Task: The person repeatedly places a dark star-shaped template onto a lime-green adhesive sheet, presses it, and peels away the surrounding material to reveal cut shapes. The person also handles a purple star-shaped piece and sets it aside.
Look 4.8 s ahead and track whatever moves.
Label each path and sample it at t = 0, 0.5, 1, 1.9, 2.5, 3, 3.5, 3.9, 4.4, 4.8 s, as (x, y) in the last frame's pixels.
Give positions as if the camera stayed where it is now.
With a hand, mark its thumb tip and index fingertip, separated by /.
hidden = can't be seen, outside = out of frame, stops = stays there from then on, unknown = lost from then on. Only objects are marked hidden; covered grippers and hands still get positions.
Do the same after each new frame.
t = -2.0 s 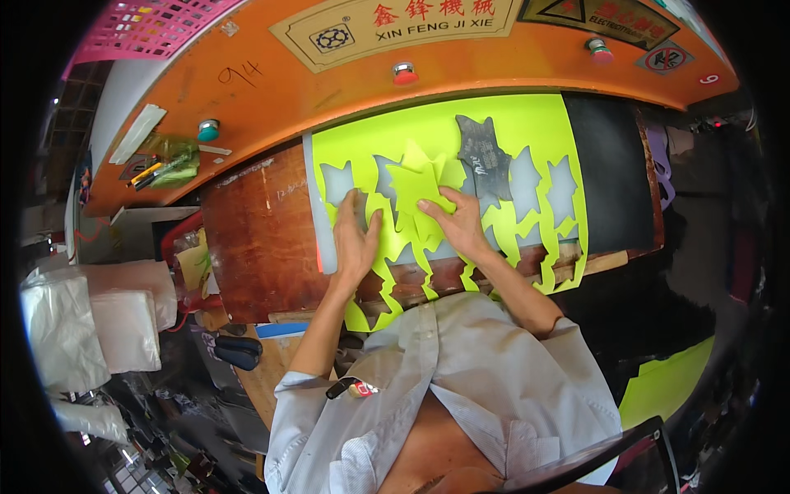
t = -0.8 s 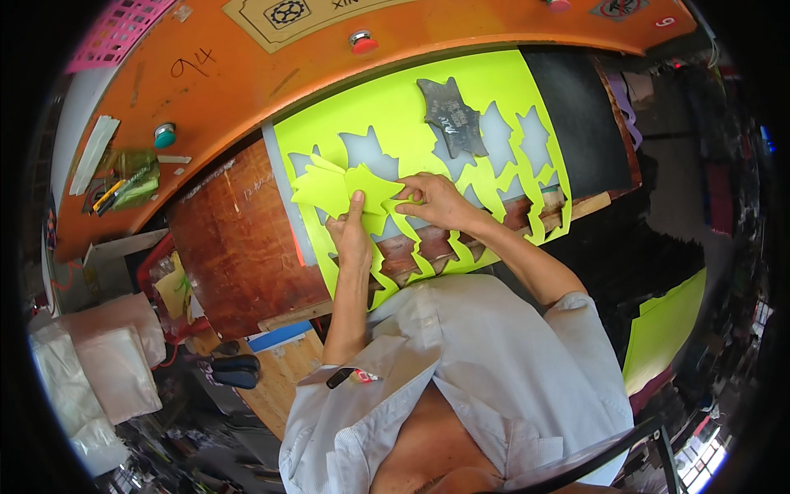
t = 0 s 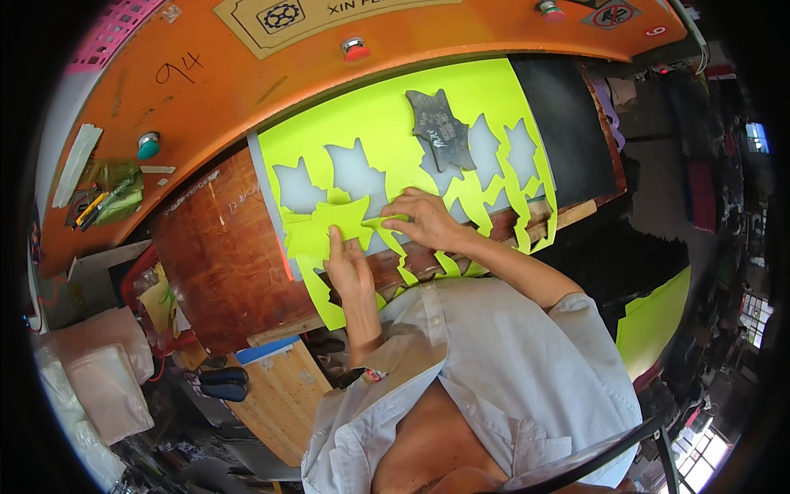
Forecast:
dark star-shaped cutting die: (439, 130) (439, 130) (439, 130) (439, 130) (439, 130) (436, 123) (451, 126) (409, 146) (404, 140) (451, 128)
large lime-green sheet: (400, 167) (404, 168) (399, 167) (402, 175) (402, 175) (402, 175) (400, 174) (397, 182) (397, 188) (412, 191)
stack of lime-green star cutouts: (327, 228) (325, 228) (329, 192) (270, 265) (259, 264) stops
left hand: (331, 227)/(326, 216) (339, 227)/(332, 214) (351, 200)/(344, 193) (269, 275)/(268, 263) (263, 265)/(255, 257) (266, 272)/(245, 263) (404, 253)/(398, 254) (395, 252)/(400, 271) (400, 261)/(409, 275) (411, 304)/(405, 306)
right hand: (388, 227)/(386, 215) (369, 228)/(367, 220) (370, 223)/(370, 216) (476, 138)/(481, 129) (500, 129)/(496, 127) (433, 137)/(459, 101) (441, 144)/(463, 112) (398, 172)/(417, 132) (394, 162)/(414, 128) (445, 148)/(459, 111)

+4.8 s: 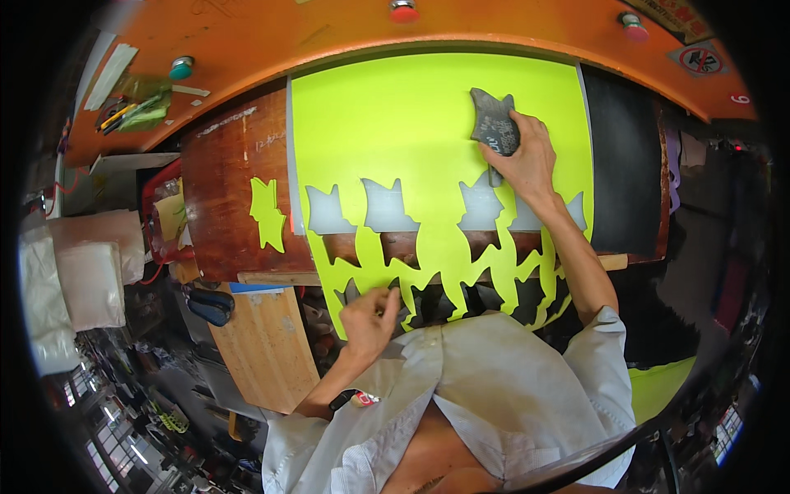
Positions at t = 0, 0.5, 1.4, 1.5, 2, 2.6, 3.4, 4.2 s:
dark star-shaped cutting die: (495, 126) (494, 126) (429, 130) (430, 122) (328, 122) (306, 120) hidden hidden
large lime-green sheet: (438, 179) (437, 176) (415, 159) (411, 161) (424, 156) (426, 136) (436, 91) (439, 105)
reddish-brown wooden sliding board: (237, 188) (237, 188) (237, 188) (237, 188) (237, 188) (231, 175) (226, 129) (221, 142)
left hand: (399, 293)/(393, 293) (487, 271)/(486, 242) (363, 269)/(363, 254) (320, 255)/(310, 244) (326, 243)/(326, 238) (326, 232)/(324, 235) (301, 98)/(303, 116) (307, 113)/(311, 128)
right hand: (486, 146)/(513, 112) (486, 145)/(506, 108) (406, 162)/(454, 129) (411, 150)/(453, 121) (348, 149)/(364, 108) (336, 152)/(351, 120) (592, 59)/(589, 63) (456, 120)/(465, 105)

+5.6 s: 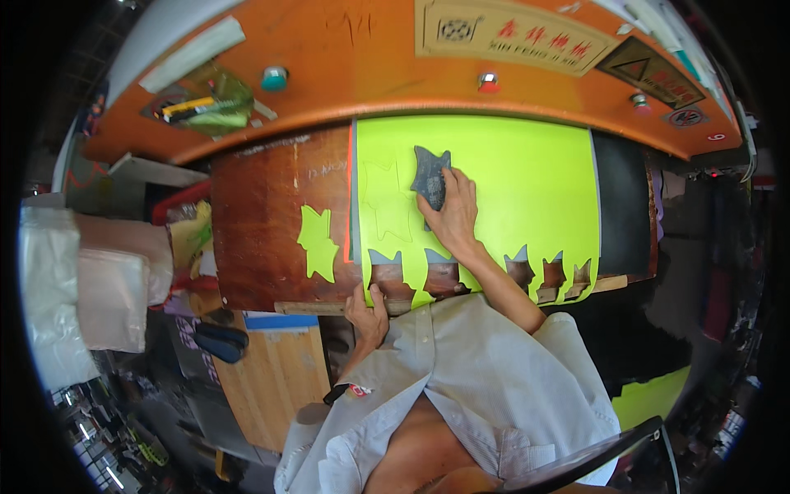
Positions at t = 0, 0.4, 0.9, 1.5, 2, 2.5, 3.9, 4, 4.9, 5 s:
dark star-shaped cutting die: (431, 177) (450, 187) (450, 187) (450, 187) (440, 229) (492, 250) hidden hidden (518, 233) (535, 241)
large lime-green sheet: (479, 204) (486, 216) (483, 200) (480, 212) (482, 243) (463, 246) (480, 205) (481, 205) (461, 239) (460, 243)
reddish-brown wooden sliding board: (278, 222) (276, 219) (274, 217) (274, 224) (280, 255) (284, 254) (277, 218) (276, 218) (279, 244) (279, 244)
left hand: (375, 288)/(371, 285) (371, 237)/(365, 237) (363, 201)/(359, 203) (364, 220)/(354, 214) (411, 317)/(401, 310) (409, 342)/(404, 348) (406, 195)/(397, 209) (406, 194)/(397, 208) (394, 330)/(393, 339) (393, 332)/(391, 341)
right hand: (423, 199)/(446, 172) (640, 148)/(638, 148) (604, 198)/(604, 200) (590, 221)/(591, 230) (414, 248)/(444, 213) (479, 271)/(500, 243) (595, 210)/(596, 207) (594, 209)/(596, 207) (511, 253)/(525, 230) (520, 258)/(542, 234)

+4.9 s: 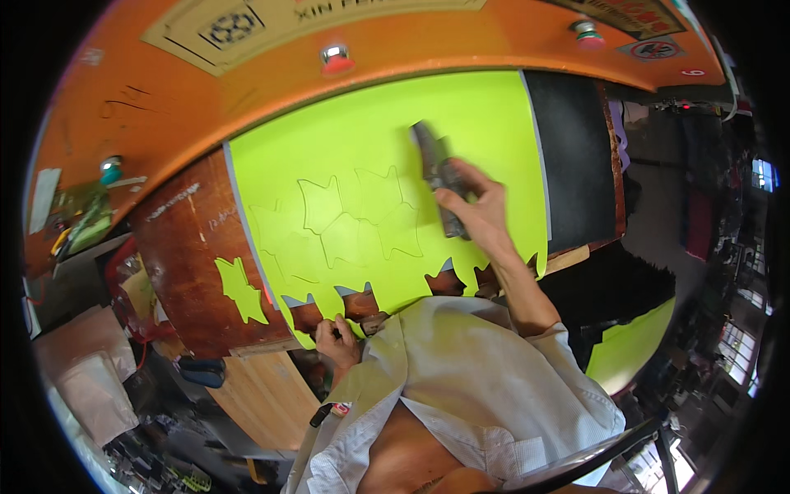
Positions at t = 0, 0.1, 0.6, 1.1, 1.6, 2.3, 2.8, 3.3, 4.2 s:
dark star-shaped cutting die: (438, 173) (466, 179) (440, 136) hidden hidden (444, 153) (447, 168) (496, 183) (481, 120)
large lime-green sheet: (389, 198) (390, 202) (388, 190) (392, 174) (382, 163) (407, 217) (393, 202) (403, 200) (391, 181)
reddish-brown wooden sliding board: (195, 257) (195, 257) (190, 256) (185, 254) (178, 245) (208, 280) (199, 262) (199, 262) (189, 245)
left hand: (337, 317)/(338, 327) (336, 320)/(337, 330) (322, 267)/(323, 279) (292, 178)/(291, 197) (288, 168)/(286, 186) (312, 274)/(311, 281) (389, 298)/(382, 303) (388, 292)/(387, 294) (382, 248)/(366, 248)
right hand: (436, 201)/(452, 167) (452, 204)/(475, 168) (447, 164)/(474, 137) (564, 143)/(570, 139) (538, 133)/(534, 135) (546, 217)/(553, 211) (453, 195)/(461, 169) (526, 183)/(536, 181) (473, 147)/(495, 117)

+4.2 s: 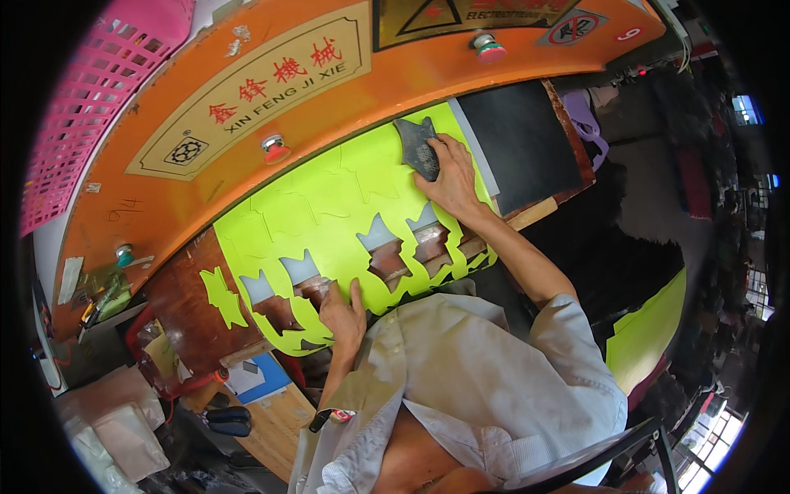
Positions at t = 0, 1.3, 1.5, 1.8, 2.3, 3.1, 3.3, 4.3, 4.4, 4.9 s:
dark star-shaped cutting die: (420, 148) hidden hidden hidden (423, 161) (530, 203) stops
large lime-green sheet: (352, 222) (324, 175) (323, 175) (331, 166) (344, 213) (354, 241) (352, 243) (354, 237) (353, 237) (343, 225)
reddish-brown wooden sliding board: (191, 303) (170, 278) (171, 277) (180, 282) (193, 309) (207, 316) stops
lime-green star cutout piece: hidden hidden hidden hidden (450, 263) (450, 263) (450, 263) (453, 269) (452, 270) (375, 246)
left hand: (354, 282)/(341, 285) (302, 175)/(289, 178) (302, 172)/(288, 176) (308, 179)/(295, 182) (367, 286)/(355, 277) (426, 349)/(421, 350) (422, 351)/(418, 345) (450, 304)/(453, 266) (446, 297)/(452, 265) (348, 250)/(354, 268)
right hand: (417, 175)/(432, 142) (460, 122)/(465, 118) (454, 123)/(458, 118) (455, 133)/(461, 129) (425, 185)/(449, 152) (523, 217)/(540, 196) (510, 258)/(516, 246) (475, 262)/(456, 272) (476, 263)/(460, 274) (487, 271)/(492, 265)

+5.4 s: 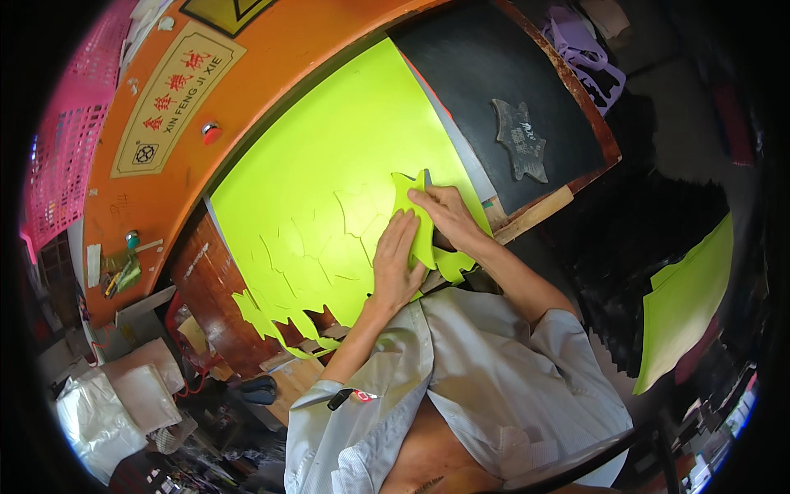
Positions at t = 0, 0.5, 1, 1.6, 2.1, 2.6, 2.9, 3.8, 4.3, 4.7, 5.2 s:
lime-green star cutout piece: (413, 216) (347, 205) (416, 206) (407, 205) (403, 207) (375, 196) (362, 189) (373, 230) (370, 226) (370, 230) (368, 232)
left hand: (413, 249)/(413, 218) (333, 209)/(334, 200) (390, 237)/(395, 205) (374, 154)/(364, 131) (372, 153)/(363, 130) (357, 203)/(371, 198) (357, 204)/(363, 204) (383, 266)/(370, 222) (392, 267)/(373, 221) (371, 270)/(366, 224) (361, 264)/(367, 219)
right hand: (412, 188)/(413, 207) (419, 155)/(417, 155) (393, 181)/(402, 181) (390, 184)/(403, 182) (398, 211)/(392, 203) (351, 160)/(366, 164) (336, 141)/(350, 139) (404, 255)/(415, 258) (394, 237)/(400, 255) (393, 238)/(398, 255) (389, 245)/(384, 257)

